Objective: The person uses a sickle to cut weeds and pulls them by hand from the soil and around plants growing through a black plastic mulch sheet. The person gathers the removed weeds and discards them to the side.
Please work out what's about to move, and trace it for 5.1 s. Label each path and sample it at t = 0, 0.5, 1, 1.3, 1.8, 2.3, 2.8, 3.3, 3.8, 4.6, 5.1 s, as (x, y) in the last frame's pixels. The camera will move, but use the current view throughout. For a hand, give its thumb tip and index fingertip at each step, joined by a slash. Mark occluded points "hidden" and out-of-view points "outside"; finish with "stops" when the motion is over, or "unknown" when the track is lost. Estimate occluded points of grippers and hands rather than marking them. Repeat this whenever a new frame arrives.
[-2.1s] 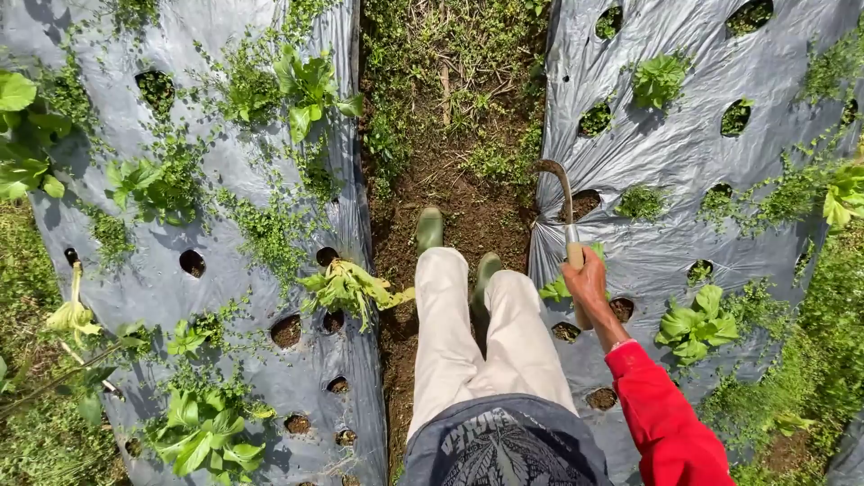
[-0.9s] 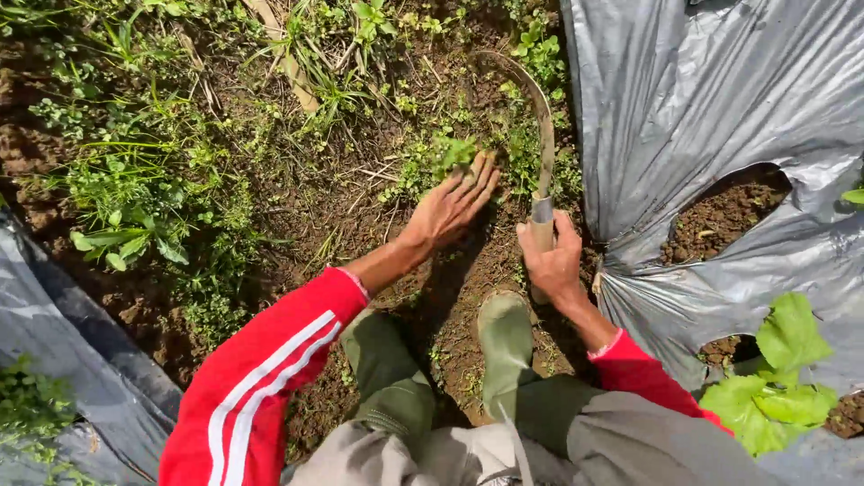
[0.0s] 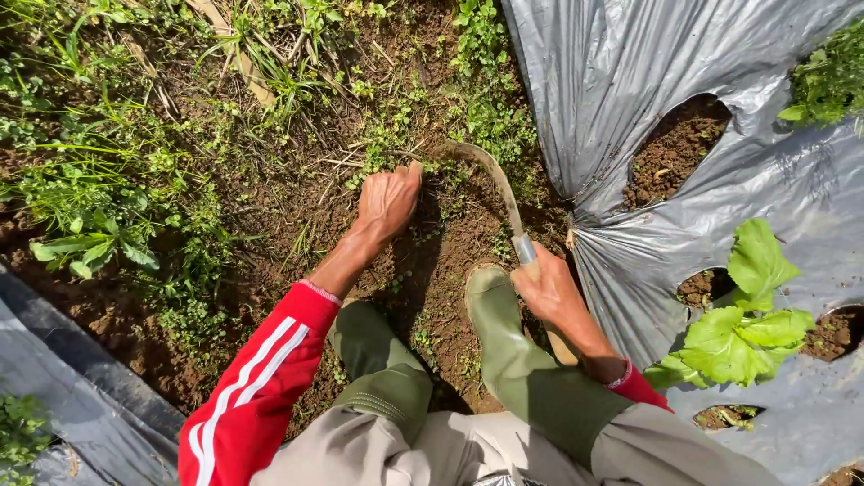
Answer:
curved sickle with wooden handle: (520, 238) (531, 207) (489, 212) (482, 213) (509, 184) (527, 185) (506, 187) (515, 179) (548, 172) (605, 156) (614, 132)
bunch of small weeds and dry stalks: (400, 158) (340, 174) (356, 168) (352, 171) (375, 168) (360, 172) (381, 171) (331, 135) (405, 149) (438, 153) (589, 125)
left hand: (405, 181)/(408, 184) (336, 168)/(345, 181) (375, 187)/(362, 196) (354, 183)/(354, 196) (407, 181)/(370, 132) (331, 173)/(347, 163) (385, 184)/(367, 147) (318, 140)/(325, 129) (382, 155)/(390, 154) (388, 161)/(399, 153) (499, 160)/(512, 140)
right hand: (522, 268)/(521, 268) (517, 243)/(517, 244) (496, 245)/(493, 244) (489, 247)/(486, 243) (505, 226)/(502, 221) (519, 230)/(518, 224) (503, 231)/(502, 227) (511, 225)/(508, 218) (532, 216)/(531, 206) (576, 204)/(577, 194) (582, 181)/(582, 169)

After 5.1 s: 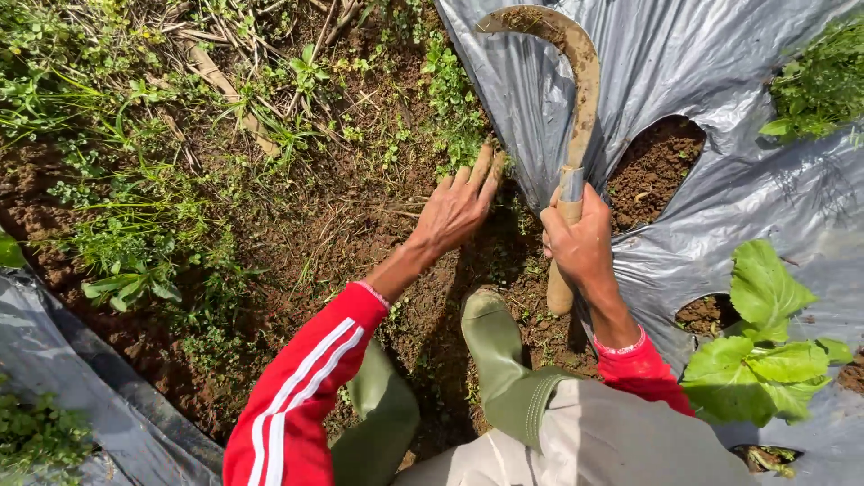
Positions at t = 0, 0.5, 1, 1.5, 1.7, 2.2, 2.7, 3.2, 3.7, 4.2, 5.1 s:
curved sickle with wooden handle: (574, 165) (558, 152) (559, 161) (546, 166) (552, 162) (544, 169) (562, 167) (566, 164) (560, 169) (561, 170) (553, 168)
bunch of small weeds and dry stalks: (489, 178) (472, 214) (465, 189) (472, 173) (464, 165) (474, 152) (450, 168) (468, 197) (473, 195) (434, 187) (450, 156)
left hand: (477, 194)/(488, 174) (452, 219)/(456, 218) (452, 199)/(460, 195) (453, 173)/(464, 163) (431, 165)/(444, 160) (446, 161)/(464, 137) (431, 173)/(441, 143) (445, 204)/(460, 188) (460, 202)/(467, 172) (410, 188)/(425, 164) (424, 169)/(439, 159)
right hand: (546, 214)/(545, 202) (528, 204)/(529, 196) (530, 211)/(532, 202) (522, 216)/(522, 206) (529, 213)/(528, 202) (522, 217)/(521, 208) (536, 216)/(536, 205) (539, 214)/(542, 203) (532, 219)/(533, 208) stops

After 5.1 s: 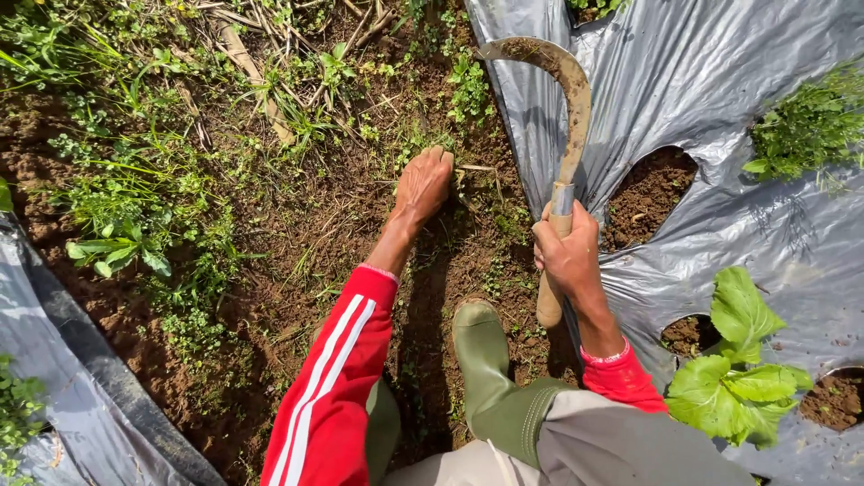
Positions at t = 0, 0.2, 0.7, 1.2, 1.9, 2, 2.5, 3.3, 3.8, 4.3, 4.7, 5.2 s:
curved sickle with wooden handle: (563, 182) (568, 184) (537, 186) (536, 180) (529, 175) (523, 173) (517, 170) (533, 173) (566, 170) (580, 175) (564, 175) (575, 174)
bunch of small weeds and dry stalks: (455, 171) (436, 221) (417, 179) (434, 180) (422, 210) (423, 208) (399, 149) (452, 173) (481, 90) (441, 113) (463, 95) (485, 121)
left hand: (429, 181)/(444, 173) (407, 216)/(426, 202) (397, 188)/(406, 178) (406, 180)/(420, 178) (402, 224)/(416, 194) (394, 223)/(413, 201) (363, 158)/(379, 128) (417, 172)/(425, 171) (468, 95)/(467, 63) (453, 132)/(442, 98) (448, 107)/(454, 88) (464, 117)/(472, 110)
right hand: (536, 228)/(538, 219) (538, 228)/(540, 218) (515, 231)/(517, 220) (515, 227)/(515, 218) (510, 222)/(511, 213) (505, 219)/(504, 211) (502, 218)/(501, 208) (517, 215)/(515, 207) (535, 214)/(538, 206) (544, 214)/(548, 208) (533, 217)/(537, 212) (540, 213)/(545, 210)

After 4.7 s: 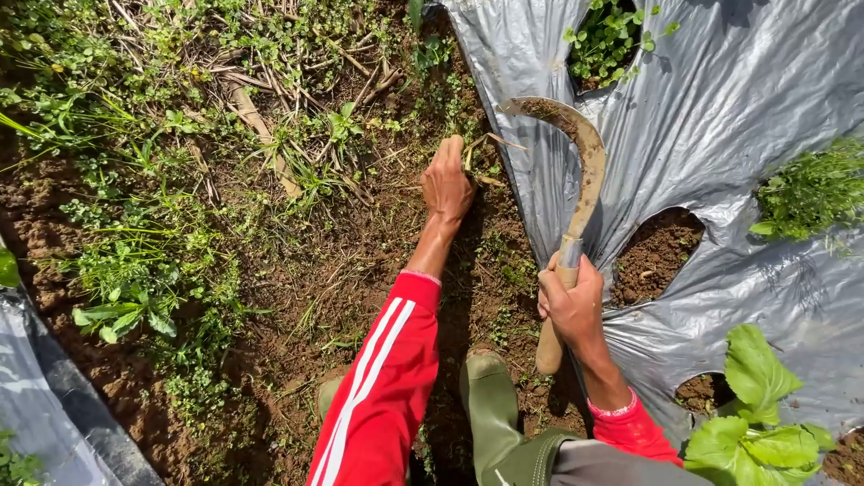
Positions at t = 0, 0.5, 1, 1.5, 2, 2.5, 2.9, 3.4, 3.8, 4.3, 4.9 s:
curved sickle with wooden handle: (572, 236) (584, 236) (572, 232) (473, 209) (448, 259) (442, 282) (437, 275) (467, 227) (428, 256) (472, 231) (448, 229)
bunch of small weeds and dry stalks: (471, 163) (494, 188) (458, 149) (373, 264) (403, 316) (403, 316) (354, 283) (371, 246) (351, 252) (369, 222) (382, 270)
left hand: (453, 158)/(459, 140) (470, 169)/(477, 161) (440, 152)/(451, 145) (385, 291)/(355, 240) (361, 323)/(366, 272) (276, 376)/(263, 341) (352, 297)/(360, 251) (359, 250)/(384, 232) (353, 252)/(373, 223) (363, 244)/(359, 192) (368, 261)/(378, 257)
right hand: (542, 278)/(545, 272) (549, 274)/(554, 270) (539, 270)/(542, 264) (466, 238)/(461, 241) (446, 268)/(440, 286) (442, 293)/(440, 312) (436, 285)/(436, 304) (460, 255)/(454, 275) (430, 274)/(430, 301) (458, 263)/(457, 289) (442, 258)/(447, 284)

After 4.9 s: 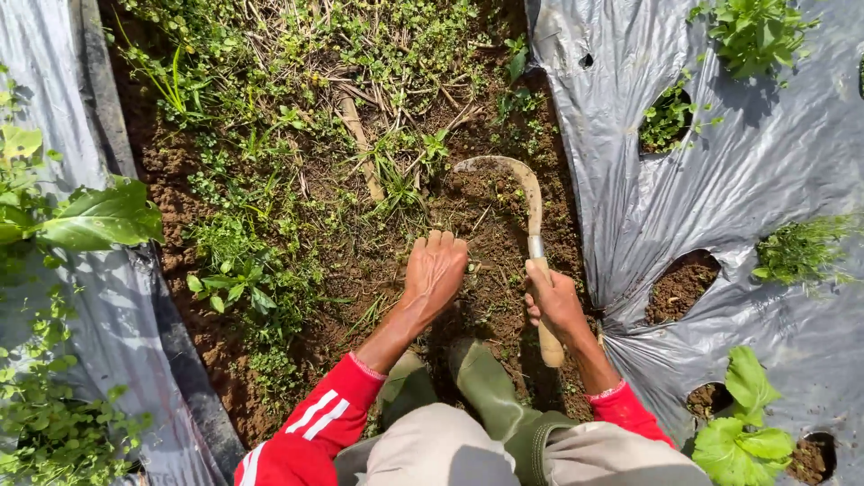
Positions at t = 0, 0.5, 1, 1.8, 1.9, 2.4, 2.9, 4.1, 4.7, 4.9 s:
curved sickle with wooden handle: (535, 238) (514, 232) (484, 238) (493, 218) (482, 213) (485, 215) (459, 231) (493, 270) (482, 261) (522, 229)
bunch of small weeds and dry stalks: (462, 267) (433, 260) (433, 260) (433, 260) (433, 260) (433, 260) (433, 260) (442, 246) (431, 242) (432, 243)
left hand: (444, 259)/(453, 257) (408, 278)/(424, 247) (407, 281)/(415, 250) (453, 293)/(426, 252) (453, 294)/(426, 252) (456, 292)/(427, 249) (454, 296)/(427, 251) (423, 247)/(441, 218) (413, 260)/(424, 239) (413, 258)/(424, 235)
right hand: (528, 261)/(525, 284) (498, 272)/(502, 275) (490, 280)/(488, 279) (485, 263)/(481, 258) (475, 262)/(472, 258) (477, 255)/(476, 250) (471, 265)/(467, 261) (502, 312)/(502, 309) (495, 295)/(496, 292) (500, 280)/(503, 277)

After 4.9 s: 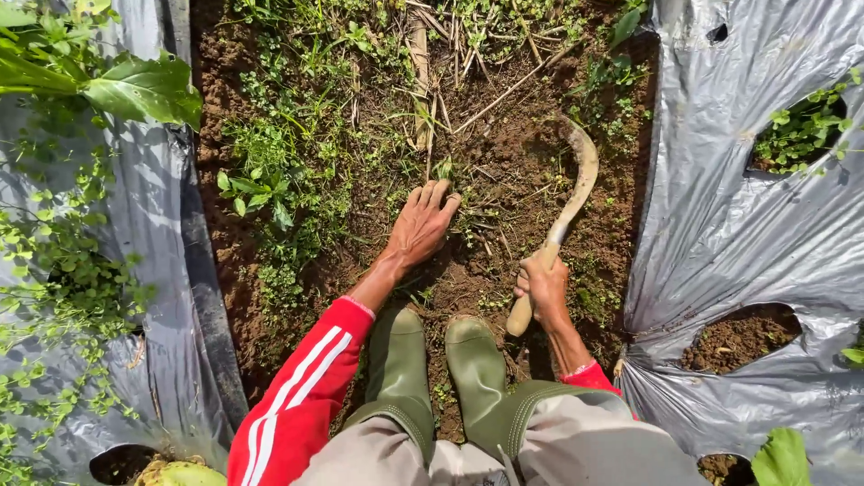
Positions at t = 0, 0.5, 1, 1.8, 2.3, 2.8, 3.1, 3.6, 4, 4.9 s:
curved sickle with wooden handle: (560, 224) (481, 251) (521, 240) (507, 193) (460, 240) (498, 207) (487, 209) (460, 223) (472, 188) (442, 228)
bunch of small weeds and dry stalks: (460, 213) (412, 220) (416, 232) (417, 235) (409, 241) (414, 237) (411, 240) (379, 236) (382, 262) (377, 263)
left hand: (437, 223)/(454, 202) (393, 224)/(410, 199) (400, 246)/(412, 225) (399, 248)/(413, 233) (394, 250)/(405, 236) (399, 248)/(408, 227) (394, 248)/(407, 225) (363, 253)/(377, 232) (365, 271)/(364, 257) (359, 272)/(358, 248)
right hand: (519, 272)/(524, 270) (496, 298)/(501, 295) (512, 266)/(510, 283) (508, 213)/(499, 242) (472, 248)/(484, 279) (497, 222)/(494, 253) (493, 227)/(491, 257) (474, 237)/(483, 268) (463, 220)/(475, 243) (455, 266)/(459, 268)

